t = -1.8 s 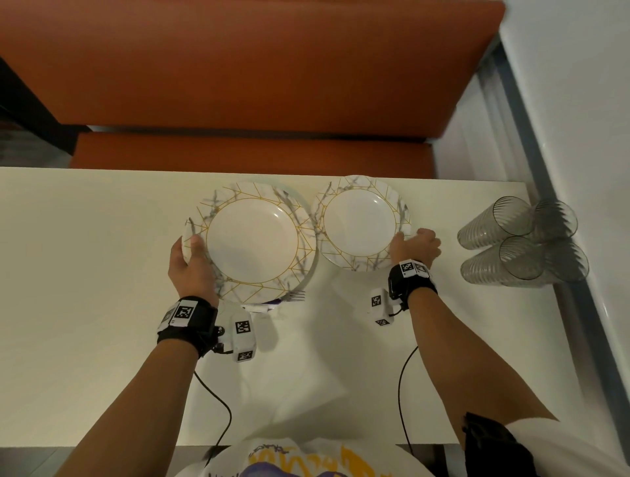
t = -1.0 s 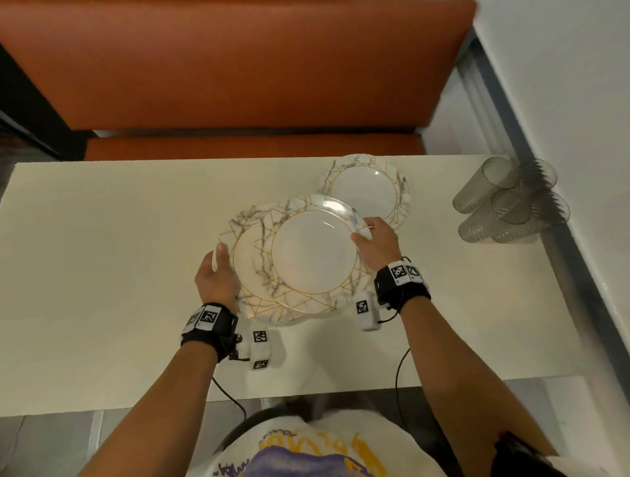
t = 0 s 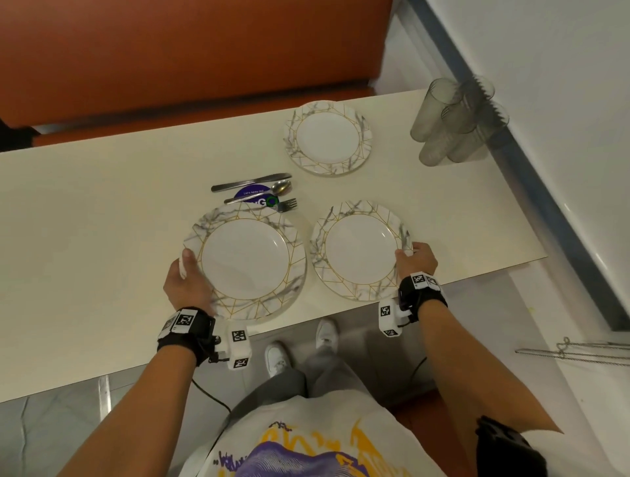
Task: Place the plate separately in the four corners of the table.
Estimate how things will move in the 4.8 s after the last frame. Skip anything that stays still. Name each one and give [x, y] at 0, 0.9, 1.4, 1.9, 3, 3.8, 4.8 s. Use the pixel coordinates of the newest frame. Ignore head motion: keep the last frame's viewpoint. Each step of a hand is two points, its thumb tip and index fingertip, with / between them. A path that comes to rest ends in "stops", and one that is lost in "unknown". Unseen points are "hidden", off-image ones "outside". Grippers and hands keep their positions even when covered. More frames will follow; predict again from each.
white plate with gold marbled rim: [245, 260] [249, 248] [210, 219] [187, 157] [154, 164] stops
white plate with gold marbled rim: hidden hidden [163, 247] [119, 245] [138, 239] [170, 286] [167, 291]
left hand: [184, 252]/[194, 259] [179, 235]/[190, 245] [92, 249]/[123, 256] [44, 264]/[82, 266] [60, 249]/[87, 250] [113, 299]/[116, 283] [137, 261]/[139, 249]
right hand: [398, 253]/[413, 248] [316, 223]/[322, 220] [253, 190]/[260, 182] [228, 154]/[232, 147] [206, 159]/[201, 156] [219, 264]/[221, 249] [252, 238]/[249, 231]

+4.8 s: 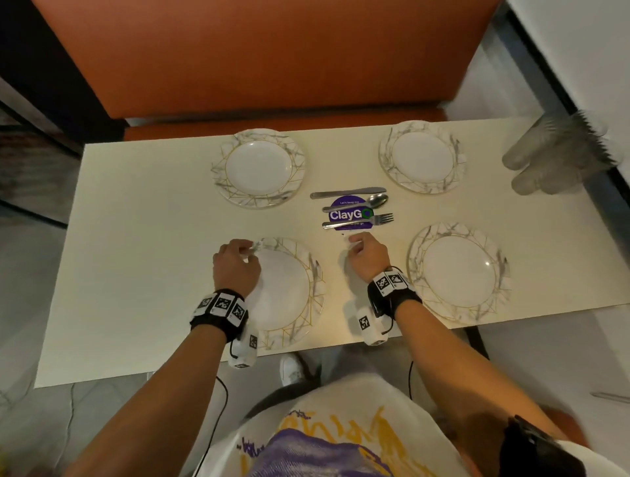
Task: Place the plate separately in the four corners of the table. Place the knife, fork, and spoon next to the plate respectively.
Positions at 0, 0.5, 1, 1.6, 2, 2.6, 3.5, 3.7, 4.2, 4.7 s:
silver table knife: hidden hidden hidden hidden hidden [331, 178] [341, 282] [342, 283] [335, 290] [335, 289]
silver table knife: [348, 193] [348, 193] [349, 193] [348, 194] [345, 172] [323, 185] [294, 247] [293, 247] [292, 244] [304, 245]
left hand: [248, 259]/[249, 248] [325, 197]/[329, 194] [339, 197]/[337, 191] [333, 198]/[333, 194] [331, 183]/[331, 181] [324, 201]/[325, 201] [296, 263]/[296, 263] [295, 262]/[293, 261] [295, 260]/[293, 259] [305, 262]/[304, 259]
right hand: [356, 249]/[352, 242] [370, 191]/[367, 187] [364, 189]/[361, 191] [362, 192]/[361, 188] [359, 160]/[356, 159] [337, 176]/[334, 179] [336, 284]/[344, 285] [343, 281]/[349, 276] [335, 287]/[330, 264] [337, 277]/[335, 258]

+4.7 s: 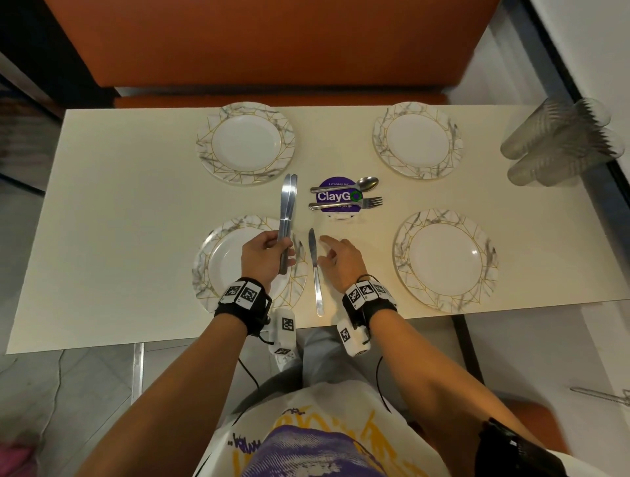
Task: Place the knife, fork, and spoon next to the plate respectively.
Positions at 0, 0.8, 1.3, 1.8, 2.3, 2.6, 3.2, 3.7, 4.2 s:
silver table knife: hidden [449, 209] [510, 244] [497, 258] [498, 263] [503, 263] [498, 257] stops
silver table knife: [286, 222] [426, 206] [455, 211] [450, 210] [450, 209] [456, 209] [450, 189] [377, 143] [373, 135]
left hand: [286, 240]/[286, 237] [422, 225]/[425, 227] [447, 235]/[459, 227] [444, 232]/[451, 224] [445, 231]/[452, 224] [448, 232]/[457, 225] [434, 210]/[444, 205] [361, 153]/[353, 145] [358, 127]/[352, 118]
right hand: [321, 258]/[320, 239] [447, 207]/[446, 208] [508, 238]/[507, 239] [500, 247]/[500, 245] [501, 253]/[496, 232] [505, 243]/[499, 226] [471, 152]/[467, 154] [418, 125]/[414, 127] [386, 154]/[385, 151]

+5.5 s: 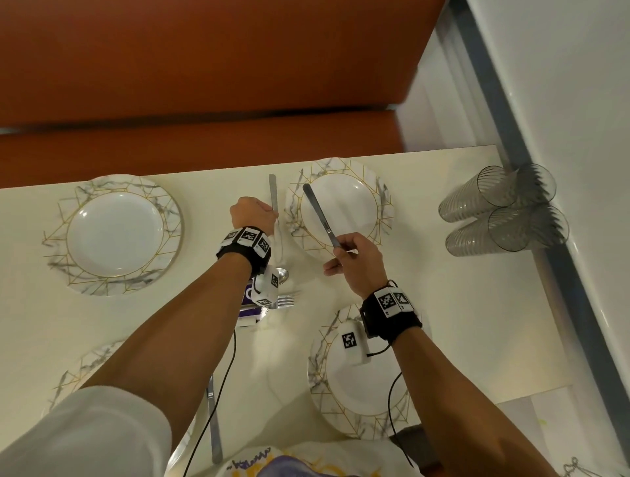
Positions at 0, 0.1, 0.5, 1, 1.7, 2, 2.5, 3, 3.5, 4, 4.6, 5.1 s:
silver table knife: [325, 222] [325, 223] [324, 224] [287, 233] [135, 294] [50, 279] [42, 253] [44, 248] stops
silver spoon: [279, 275] [279, 275] [279, 275] [279, 275] [279, 275] [279, 275] [279, 275] [279, 275] [279, 275] [279, 275] [257, 280] [248, 260]
left hand: [276, 215]/[274, 215] [274, 214]/[273, 216] [274, 215]/[273, 217] [249, 228]/[255, 230] [135, 299]/[131, 286] [41, 288]/[49, 276] [22, 252]/[35, 260] [33, 245]/[38, 250] [15, 241]/[21, 240] [156, 260]/[157, 258] [249, 279]/[257, 277] [239, 266]/[253, 267]
right hand: [338, 250]/[337, 245] [338, 249]/[336, 245] [336, 250]/[335, 247] [300, 262]/[299, 254] [149, 326]/[152, 312] [115, 312]/[110, 306] [130, 290]/[125, 285] [136, 280]/[128, 277] [152, 279]/[141, 276] [240, 282]/[233, 278] [282, 272]/[286, 273] [277, 241]/[274, 242]

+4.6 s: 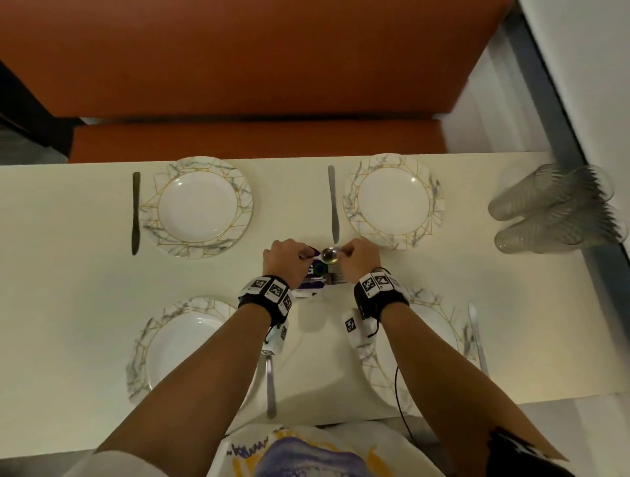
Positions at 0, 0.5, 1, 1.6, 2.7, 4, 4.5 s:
silver spoon: hidden hidden hidden [279, 311] [285, 364] stops
silver spoon: hidden hidden hidden hidden hidden [462, 327] [501, 348]
silver spoon: [315, 257] [312, 235] [284, 256] [250, 308] [236, 339] [422, 325] [432, 330]
left hand: [310, 254]/[316, 254] [306, 238]/[316, 242] [285, 257]/[291, 258] [253, 312]/[257, 310] [239, 343]/[242, 343] [436, 333]/[429, 334] [439, 337]/[447, 337]
right hand: [338, 251]/[342, 254] [341, 218]/[338, 220] [291, 241]/[299, 239] [279, 299]/[281, 304] [283, 352]/[291, 363] [460, 315]/[452, 324] [497, 338]/[490, 340]

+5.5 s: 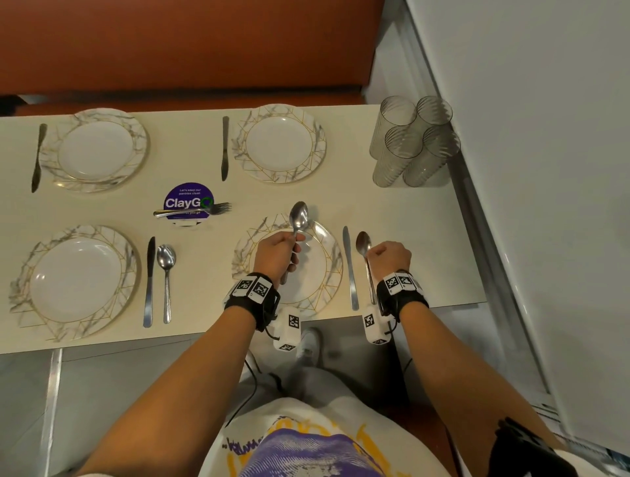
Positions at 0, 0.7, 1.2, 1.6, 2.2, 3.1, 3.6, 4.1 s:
silver spoon: hidden hidden hidden hidden [200, 141] [211, 155] [212, 150] [212, 149]
silver spoon: [294, 239] [246, 230] [173, 202] [160, 173] [210, 146] [243, 158] stops
left hand: [289, 243]/[302, 240] [244, 226]/[258, 226] [159, 208]/[161, 199] [152, 167]/[153, 169] [200, 142]/[199, 136] [206, 149]/[205, 141] [211, 148]/[211, 138] [209, 147]/[209, 136]
right hand: [371, 253]/[368, 261] [255, 201]/[253, 201] [196, 184]/[189, 179] [172, 186]/[177, 185] [213, 159]/[217, 161] [243, 165]/[247, 168] [249, 166]/[252, 170] [248, 166]/[250, 169]

